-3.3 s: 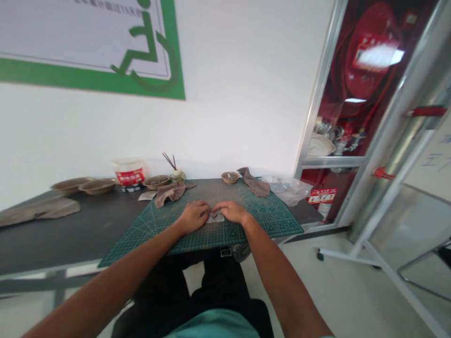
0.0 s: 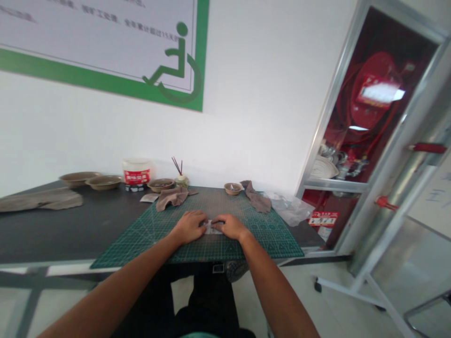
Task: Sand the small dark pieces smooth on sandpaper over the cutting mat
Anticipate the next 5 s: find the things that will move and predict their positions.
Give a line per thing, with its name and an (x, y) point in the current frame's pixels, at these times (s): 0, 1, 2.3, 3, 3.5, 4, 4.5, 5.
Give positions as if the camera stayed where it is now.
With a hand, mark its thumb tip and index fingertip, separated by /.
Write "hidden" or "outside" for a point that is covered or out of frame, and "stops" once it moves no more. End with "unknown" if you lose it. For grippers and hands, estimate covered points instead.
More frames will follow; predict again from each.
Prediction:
small dark flat piece: (214, 225) (213, 226) (211, 234) (211, 237) (210, 231) (213, 227) (213, 231) (216, 219)
left hand: (208, 227)/(207, 221) (208, 229)/(208, 222) (201, 236)/(202, 226) unknown
right hand: (211, 227)/(211, 223) (211, 227)/(211, 223) (207, 234)/(209, 231) (207, 235)/(210, 233) (208, 233)/(210, 229) (210, 231)/(213, 228) (212, 231)/(212, 232) (217, 219)/(217, 221)

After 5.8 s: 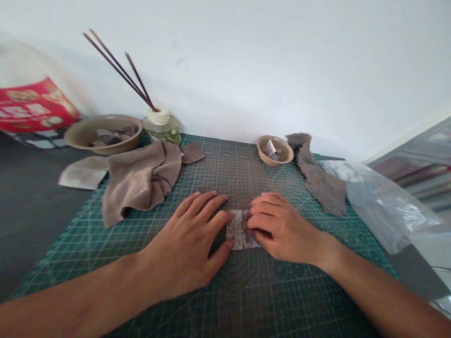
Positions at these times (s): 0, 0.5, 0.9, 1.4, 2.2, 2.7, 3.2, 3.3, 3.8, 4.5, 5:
small dark flat piece: (248, 224) (242, 214) (248, 218) (246, 215) (240, 239) (241, 215) (247, 229) (238, 239) (249, 208) (248, 218) (237, 241)
right hand: (247, 229)/(247, 234) (249, 225)/(248, 230) (253, 225)/(249, 226) (250, 227)/(247, 231) (248, 231)/(248, 238) (248, 226)/(247, 231) (249, 231)/(250, 238) (248, 234)/(250, 241) (251, 222)/(251, 227) (251, 228)/(250, 235) (248, 236)/(247, 243)

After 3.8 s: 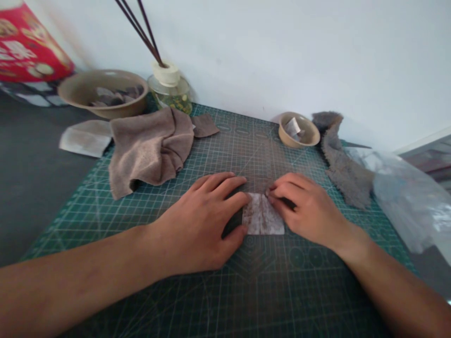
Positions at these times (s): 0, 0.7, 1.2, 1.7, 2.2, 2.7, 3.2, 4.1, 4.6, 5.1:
small dark flat piece: (269, 193) (267, 204) (255, 227) (258, 205) (262, 200) (270, 206) (265, 221) hidden hidden hidden
left hand: (244, 226)/(252, 203) (244, 227)/(252, 204) (244, 229)/(253, 204) (243, 229)/(254, 202) (242, 225)/(254, 202) (242, 225)/(251, 201) (242, 226)/(253, 203) (241, 226)/(254, 202) (240, 221)/(251, 198) (232, 217)/(247, 200)
right hand: (270, 209)/(270, 214) (270, 215)/(268, 222) (267, 223)/(265, 230) (265, 214)/(264, 218) (266, 205)/(266, 210) (271, 212)/(275, 219) (268, 225)/(271, 232) (273, 216)/(269, 222) unknown

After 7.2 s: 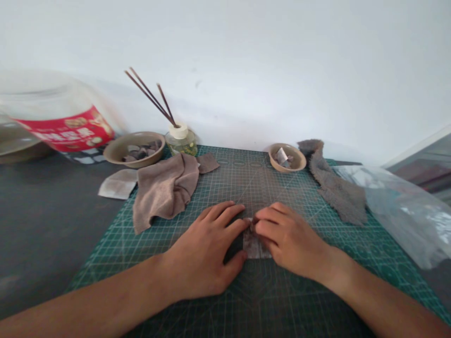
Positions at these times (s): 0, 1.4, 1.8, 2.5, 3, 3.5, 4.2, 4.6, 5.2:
small dark flat piece: (254, 228) (262, 246) (260, 252) (268, 244) (269, 228) (283, 215) (280, 212) (278, 228) hidden
left hand: (240, 252)/(252, 226) (241, 254)/(252, 227) (242, 254)/(251, 226) (242, 257)/(250, 229) (263, 241)/(267, 221) (279, 221)/(291, 209) (272, 214)/(273, 217) (219, 159)/(257, 167) (249, 189)/(249, 168)
right hand: (262, 234)/(261, 241) (269, 242)/(265, 249) (267, 246)/(266, 253) (274, 245)/(273, 255) (276, 225)/(279, 231) (290, 212)/(285, 221) (287, 210)/(284, 222) (281, 230)/(279, 235) (269, 244)/(265, 243)

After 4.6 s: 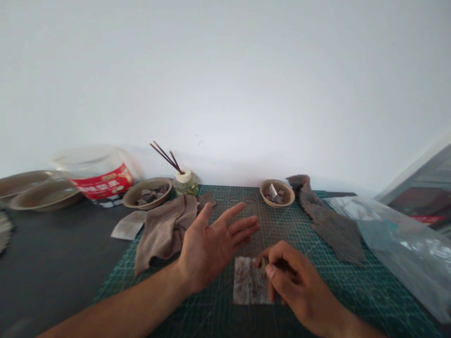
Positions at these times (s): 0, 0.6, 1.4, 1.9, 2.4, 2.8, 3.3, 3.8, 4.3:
small dark flat piece: (265, 268) hidden hidden hidden (250, 279) (257, 282) (250, 286) (253, 264) (263, 272)
left hand: (213, 203)/(246, 206) (237, 228)/(242, 206) (232, 244)/(240, 212) (234, 226)/(236, 253) (236, 293)/(245, 270) (234, 299)/(242, 274) stops
right hand: (266, 269)/(267, 275) (257, 286)/(254, 284) (258, 285)/(246, 278) (254, 292)/(241, 277) (257, 288)/(251, 288) (258, 286)/(258, 296) (256, 281)/(254, 291) (260, 271)/(262, 279) (263, 281)/(264, 289)

